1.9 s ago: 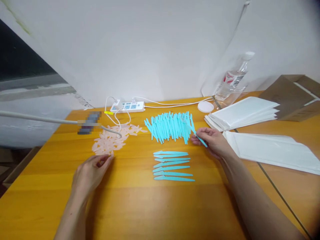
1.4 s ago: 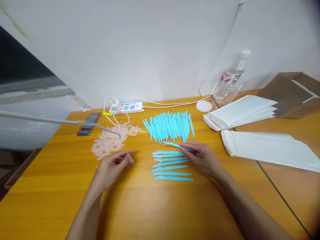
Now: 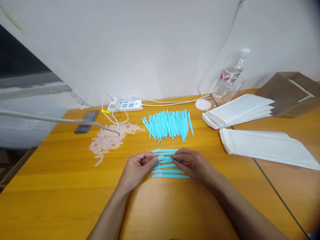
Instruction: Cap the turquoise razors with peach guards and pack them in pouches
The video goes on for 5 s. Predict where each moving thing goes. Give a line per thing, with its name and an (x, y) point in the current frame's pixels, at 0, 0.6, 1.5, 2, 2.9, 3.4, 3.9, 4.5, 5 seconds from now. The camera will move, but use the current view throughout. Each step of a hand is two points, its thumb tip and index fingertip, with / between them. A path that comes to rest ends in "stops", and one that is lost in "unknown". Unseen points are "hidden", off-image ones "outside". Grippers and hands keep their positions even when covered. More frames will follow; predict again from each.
turquoise razor: (171, 158) (172, 186) stops
turquoise razor: (190, 123) (190, 123) (193, 127) (167, 149) (172, 193) (171, 190) (163, 181) (181, 186) hidden
white padded pouch: (267, 145) (267, 145) (267, 145) (267, 145) (267, 145) (264, 144) (255, 160) (239, 192) (242, 199)
peach razor guard: (160, 158) (157, 179) (157, 179) (157, 179) hidden hidden hidden hidden hidden
peach razor guard: hidden hidden (130, 159) (148, 149) (156, 188) (155, 184) (148, 186) hidden hidden
left hand: (157, 160)/(156, 160) (149, 178)/(151, 173) (130, 159)/(131, 155) (146, 149)/(147, 149) (152, 189)/(155, 180) (153, 187)/(157, 183) (145, 190)/(144, 191) (166, 188)/(165, 191) (169, 186)/(172, 183)
right hand: (175, 162)/(168, 161) (198, 133)/(199, 134) (196, 134)/(195, 133) (184, 156)/(174, 149) (207, 180)/(202, 172) (239, 150)/(236, 129) unknown

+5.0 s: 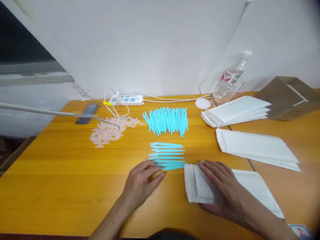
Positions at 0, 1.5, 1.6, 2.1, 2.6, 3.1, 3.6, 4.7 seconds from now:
turquoise razor: (171, 168) (171, 168) (171, 168) (171, 168) (171, 168) (179, 168) (186, 179) (201, 178)
turquoise razor: hidden (164, 193) (175, 177) (189, 182) (196, 181) (202, 180) (202, 180) hidden
white padded pouch: (231, 189) (233, 183) (233, 183) (236, 183) (234, 187) (243, 186) (241, 183) (233, 183)
peach razor guard: hidden (170, 164) (184, 168) (205, 183) hidden hidden hidden hidden
left hand: (165, 176)/(168, 174) (167, 171)/(170, 169) (169, 180)/(172, 186) (180, 181)/(180, 190) (195, 185)/(194, 190) (175, 171)/(174, 173) (172, 165)/(170, 154) (187, 183)/(186, 187)
right hand: (205, 198)/(198, 166) (161, 185)/(164, 197) (167, 179)/(166, 189) (214, 190)/(208, 164) (210, 193)/(205, 166) (213, 193)/(206, 162) (211, 192)/(203, 161) (205, 192)/(198, 161)

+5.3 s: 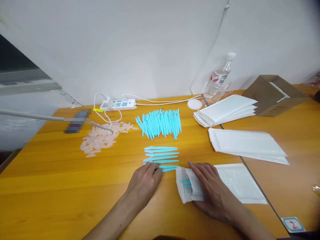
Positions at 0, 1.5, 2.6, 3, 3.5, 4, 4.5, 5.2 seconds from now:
turquoise razor: (165, 169) (170, 185) hidden hidden hidden hidden hidden hidden
turquoise razor: (166, 167) (166, 167) (157, 170) (160, 176) (170, 187) hidden hidden hidden
turquoise razor: (162, 161) (162, 161) (162, 161) (162, 161) (162, 161) (161, 166) (149, 171) (165, 178)
white padded pouch: (220, 184) (205, 185) (205, 184) (202, 184) (202, 186) (204, 186) (200, 185) (200, 186)
left hand: (159, 173)/(160, 175) (164, 189)/(170, 188) (149, 174)/(149, 178) (159, 180)/(163, 181) (165, 186)/(169, 187) (153, 171)/(156, 172) (152, 176)/(152, 176) (160, 190)/(166, 186)
right hand: (198, 194)/(188, 164) (186, 198)/(175, 168) (188, 194)/(177, 166) (184, 191)/(177, 163) (184, 196)/(172, 167) (186, 197)/(175, 169) (180, 191)/(173, 165) (178, 193)/(171, 166)

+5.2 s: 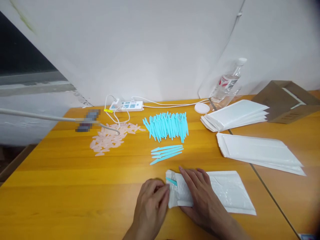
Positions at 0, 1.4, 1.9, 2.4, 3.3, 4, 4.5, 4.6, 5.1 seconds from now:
turquoise razor: (166, 157) (163, 184) (176, 187) hidden hidden hidden hidden hidden hidden
turquoise razor: (167, 153) (167, 153) (167, 153) (167, 153) (147, 172) (171, 184) hidden hidden hidden
turquoise razor: (167, 151) (167, 151) (167, 151) (167, 151) (167, 151) (167, 151) (167, 157) (157, 167) (168, 184)
white padded pouch: (211, 191) (212, 191) (213, 192) (213, 191) (207, 186) (207, 188) (208, 188) (208, 187) (205, 185)
left hand: (168, 192)/(173, 189) (157, 182)/(156, 175) (170, 192)/(174, 192) (173, 172)/(175, 169) (149, 174)/(151, 179) (171, 175)/(174, 176) (161, 160)/(165, 161) (157, 163)/(161, 162) (176, 187)/(175, 184)

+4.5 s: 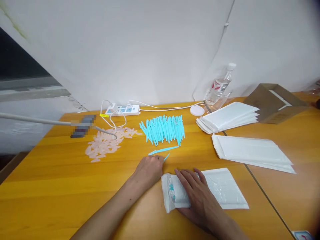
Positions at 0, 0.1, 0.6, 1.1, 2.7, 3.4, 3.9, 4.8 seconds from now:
turquoise razor: (164, 161) (155, 172) (166, 189) hidden hidden hidden hidden hidden
turquoise razor: (163, 150) (163, 150) (163, 150) (165, 149) (171, 188) hidden hidden hidden
white padded pouch: (205, 190) (205, 190) (202, 188) (201, 188) (203, 186) (184, 178) (227, 116) (228, 113)
left hand: (158, 164)/(163, 164) (154, 167)/(158, 166) (173, 191)/(173, 189) (160, 160)/(163, 157) (171, 186)/(170, 176) (159, 173)/(142, 143) (170, 195)/(162, 159) (156, 145)/(153, 149)
right hand: (180, 201)/(174, 172) (180, 200)/(174, 172) (178, 197)/(175, 169) (180, 199)/(171, 171) (178, 196)/(178, 166) (163, 193)/(204, 146) (230, 127)/(220, 108) (158, 160)/(162, 169)

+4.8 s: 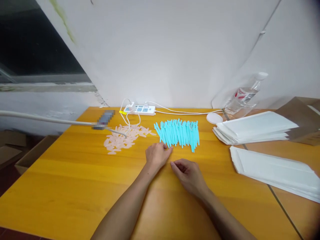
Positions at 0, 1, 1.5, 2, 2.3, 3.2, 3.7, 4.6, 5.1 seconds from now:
turquoise razor: (166, 143) (171, 171) (176, 169) (177, 169) (177, 172) (181, 176) stops
turquoise razor: hidden hidden hidden hidden hidden (181, 137) (185, 151) (178, 159) (177, 160)
peach razor guard: hidden (133, 150) (160, 168) (164, 169) (168, 171) stops
peach razor guard: hidden hidden hidden hidden hidden hidden (132, 143) (159, 154) (163, 157)
left hand: (170, 147)/(166, 150) (133, 153)/(133, 154) (160, 168)/(159, 171) (162, 169)/(161, 171) (167, 170)/(169, 173) (172, 176)/(174, 172) (135, 146)/(136, 146) (157, 155)/(158, 155) (159, 157)/(162, 157)
right hand: (173, 163)/(175, 172) (174, 170)/(178, 178) (179, 167)/(183, 177) (180, 168)/(183, 176) (180, 169)/(180, 175) (179, 133)/(180, 135) (178, 141)/(179, 143) (179, 159)/(176, 163) (179, 161)/(176, 164)

